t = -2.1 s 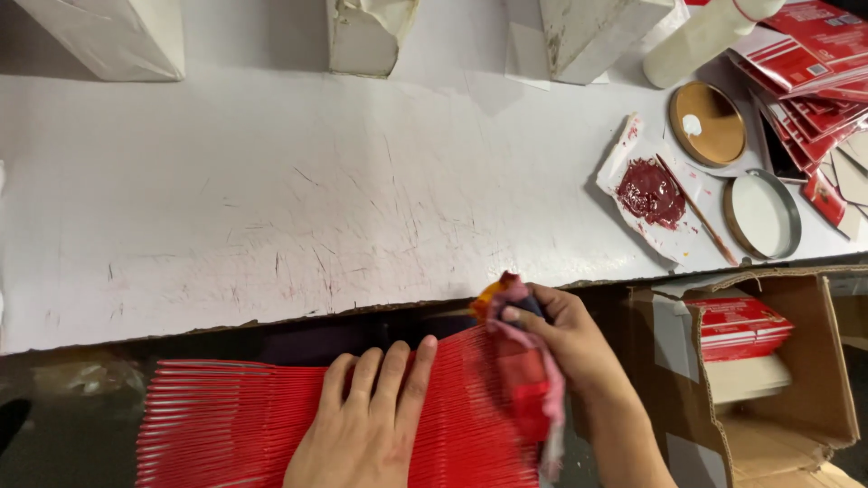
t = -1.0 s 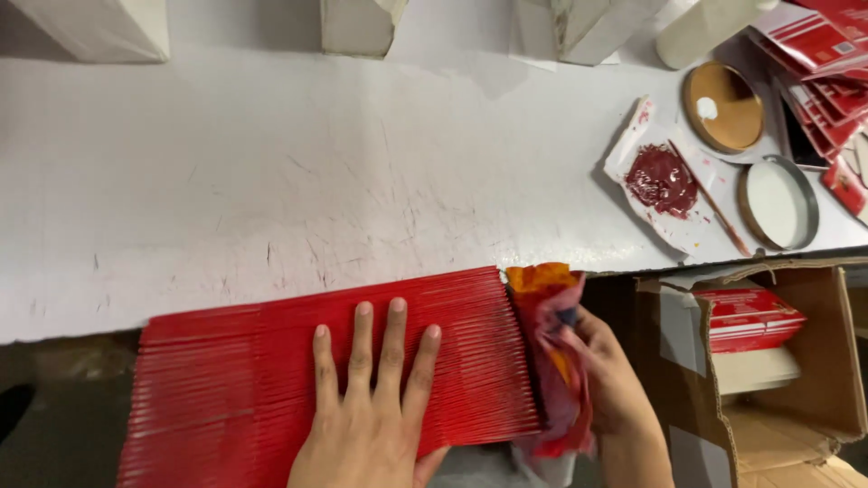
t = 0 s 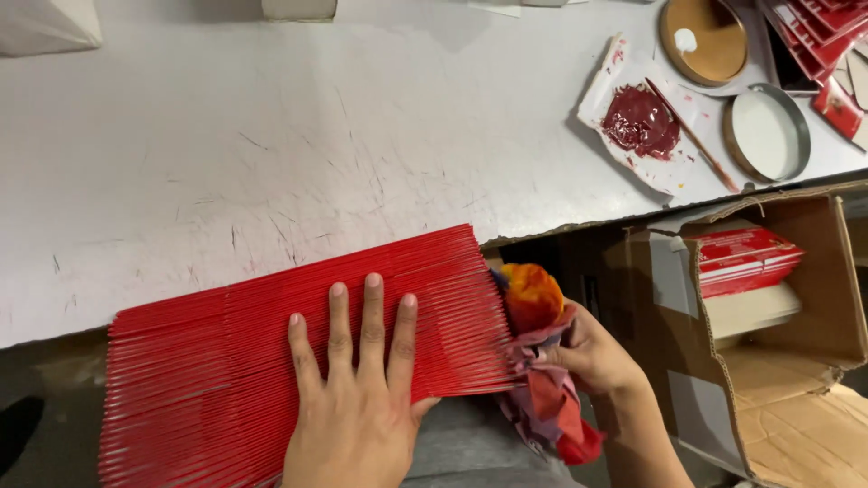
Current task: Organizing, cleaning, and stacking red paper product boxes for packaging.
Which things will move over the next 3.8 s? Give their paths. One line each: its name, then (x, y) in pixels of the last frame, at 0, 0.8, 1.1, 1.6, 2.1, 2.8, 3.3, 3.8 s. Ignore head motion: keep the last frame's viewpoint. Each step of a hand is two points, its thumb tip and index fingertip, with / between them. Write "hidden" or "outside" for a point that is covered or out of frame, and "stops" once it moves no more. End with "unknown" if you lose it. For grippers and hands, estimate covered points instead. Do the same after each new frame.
stack of flat red paper boxes: (306, 361) (318, 367) (323, 373) (330, 372) (322, 389) (330, 393) (329, 388) (325, 376)
multicolored cloth rag: (542, 363) (546, 348) (494, 278) (551, 367) (514, 333) (532, 297) (505, 299) (496, 308)
left hand: (440, 396)/(406, 297) (451, 407)/(420, 306) (460, 414)/(408, 258) (450, 413)/(409, 266) (440, 413)/(414, 281) (430, 385)/(419, 293) (430, 382)/(421, 290) (442, 425)/(414, 275)
right hand: (528, 362)/(514, 293) (544, 342)/(533, 317) (510, 252)/(518, 240) (540, 327)/(557, 332) (512, 295)/(533, 306) (534, 253)/(524, 246) (493, 251)/(488, 256) (490, 266)/(511, 278)

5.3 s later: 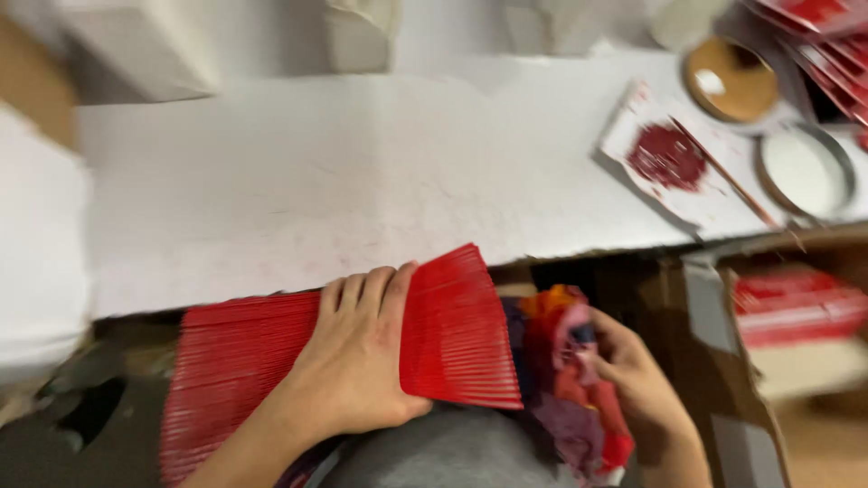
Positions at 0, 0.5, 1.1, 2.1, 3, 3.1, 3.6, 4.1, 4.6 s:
stack of flat red paper boxes: (346, 359) (278, 456) (236, 436) outside (301, 481) (300, 464) (331, 431) (366, 384) (330, 396)
multicolored cloth rag: (570, 380) (296, 323) (248, 283) (238, 372) (209, 475) (227, 432) (220, 426) (183, 440) (243, 264)
left hand: (422, 399)/(402, 256) outside/(219, 349) outside/(221, 331) outside/(272, 373) outside/(117, 416) outside/(137, 420) (246, 345)/(243, 318) (249, 375)/(233, 367) (179, 341)/(162, 311)
right hand: (574, 349)/(564, 334) (309, 342)/(280, 299) (204, 262)/(201, 284) (230, 323)/(206, 320) (213, 487)/(158, 444) (201, 457)/(179, 423) (192, 462)/(190, 429) (148, 487)/(160, 432) (221, 267)/(228, 273)

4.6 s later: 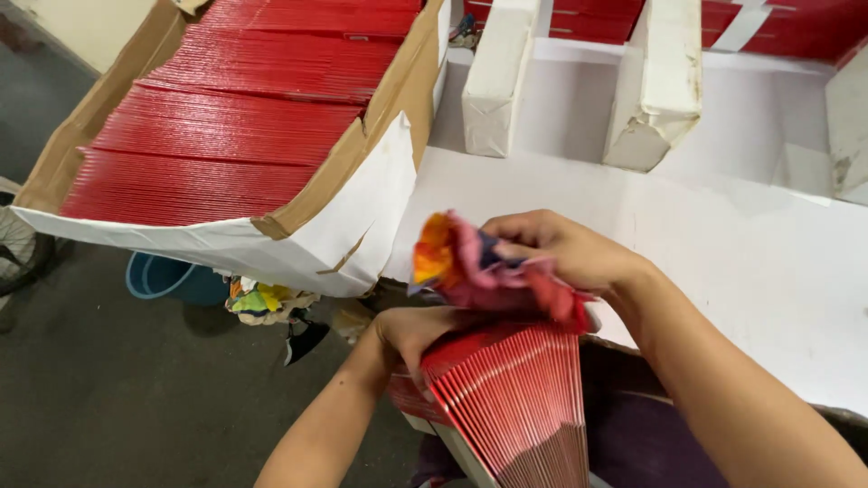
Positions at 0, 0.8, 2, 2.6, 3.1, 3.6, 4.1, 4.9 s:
stack of flat red paper boxes: (499, 400) (502, 426) (494, 404) (500, 426) (502, 428) (494, 414) (492, 417) (481, 403)
multicolored cloth rag: (495, 275) (456, 361) (450, 328) (477, 366) (466, 383) (496, 329) (539, 347) (564, 355)
left hand: (417, 315)/(421, 292) (464, 316)/(479, 299) (460, 326)/(481, 310) (457, 345)/(488, 339) (468, 331)/(493, 331) (430, 393)/(497, 350) (423, 392)/(501, 339) (397, 408)/(490, 328)
right hand: (486, 272)/(480, 279) (457, 376)/(431, 337) (419, 323)/(415, 315) (453, 378)/(427, 364) (431, 383)/(416, 360) (482, 317)/(473, 308) (518, 326)/(511, 327) (562, 331)/(548, 323)

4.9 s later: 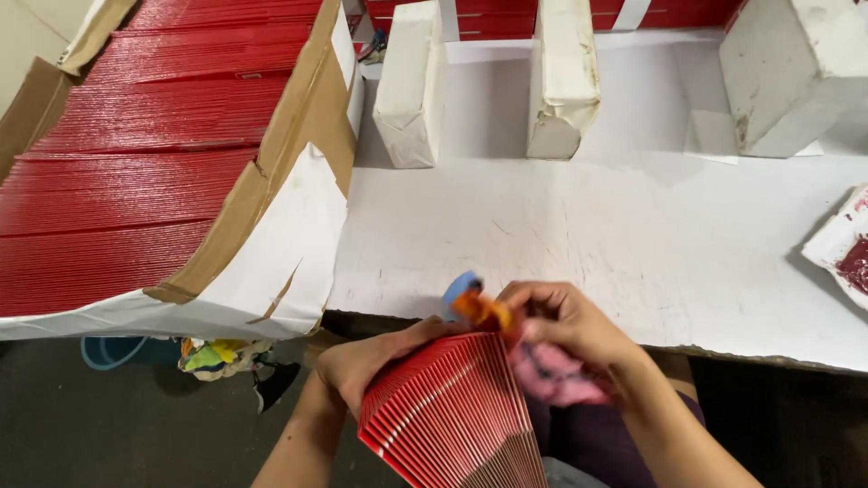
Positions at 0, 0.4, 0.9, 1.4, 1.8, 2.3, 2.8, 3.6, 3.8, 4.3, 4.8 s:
stack of flat red paper boxes: (450, 409) (447, 419) (463, 442) (479, 439) (450, 424) (423, 381) (433, 418) (473, 384) (483, 367) (495, 357) (505, 348)
multicolored cloth rag: (529, 346) (490, 348) (437, 376) (391, 409) (435, 359) (676, 299) (542, 343) (721, 297) (570, 282) (333, 366) (356, 366)
left hand: (361, 431)/(452, 329) (361, 429)/(440, 328) (369, 426)/(439, 335) (402, 393)/(438, 352) (368, 432)/(437, 326) (469, 433)/(459, 302) (529, 453)/(494, 333) (548, 463)/(562, 341) (564, 445)/(574, 336) unknown
right hand: (524, 321)/(510, 314) (475, 331)/(467, 321) (404, 370)/(392, 354) (370, 414)/(357, 392) (415, 342)/(410, 334) (728, 262)/(716, 233) (537, 334)/(551, 324) (731, 274)/(708, 267) (589, 240)/(595, 233) (350, 377)/(324, 362) (333, 390)/(335, 377)

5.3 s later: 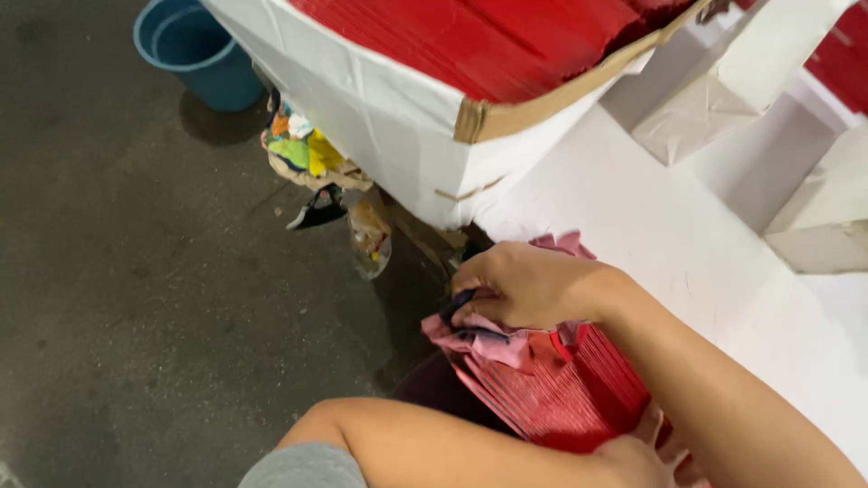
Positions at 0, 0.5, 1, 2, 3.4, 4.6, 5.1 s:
stack of flat red paper boxes: (597, 400) (592, 406) (591, 405) (578, 416) (582, 407) hidden (585, 411)
multicolored cloth rag: (505, 312) (508, 306) (541, 277) (544, 295) (582, 250) (496, 339) (518, 320)
right hand: (467, 323)/(467, 313) (480, 299)/(483, 294) (513, 294)/(505, 286) (520, 299)/(521, 286) (564, 226)/(567, 214) (462, 329)/(473, 311) (496, 308)/(493, 281)

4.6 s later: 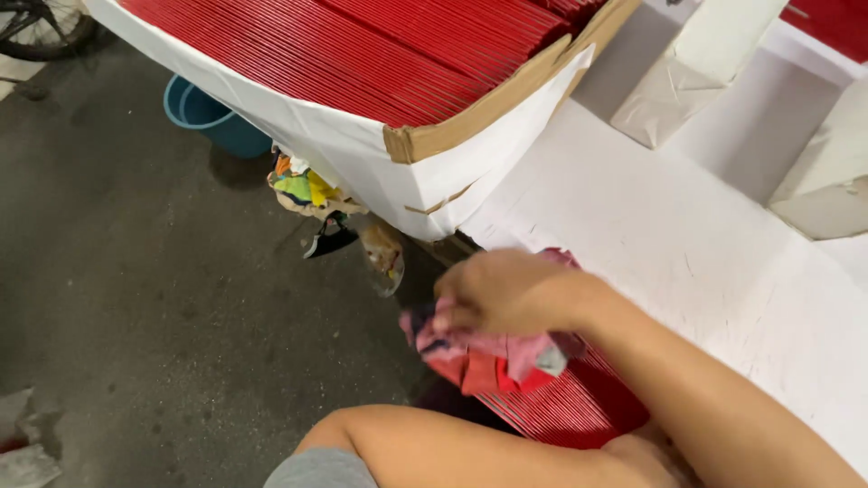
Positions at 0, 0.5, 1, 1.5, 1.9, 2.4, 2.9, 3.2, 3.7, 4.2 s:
stack of flat red paper boxes: hidden (598, 399) (591, 399) (582, 406) (581, 412) (598, 398) (628, 444) (640, 462) (624, 437) outside
multicolored cloth rag: (488, 336) (509, 315) (575, 289) (602, 283) (576, 277) (719, 250) stops
right hand: (445, 330)/(459, 311) (477, 308)/(474, 280) (524, 248)/(535, 255) (588, 251)/(566, 226) (556, 246)/(544, 237) (685, 369)/(707, 280) outside/(711, 395) outside/(709, 409) (631, 473)/(686, 376) outside

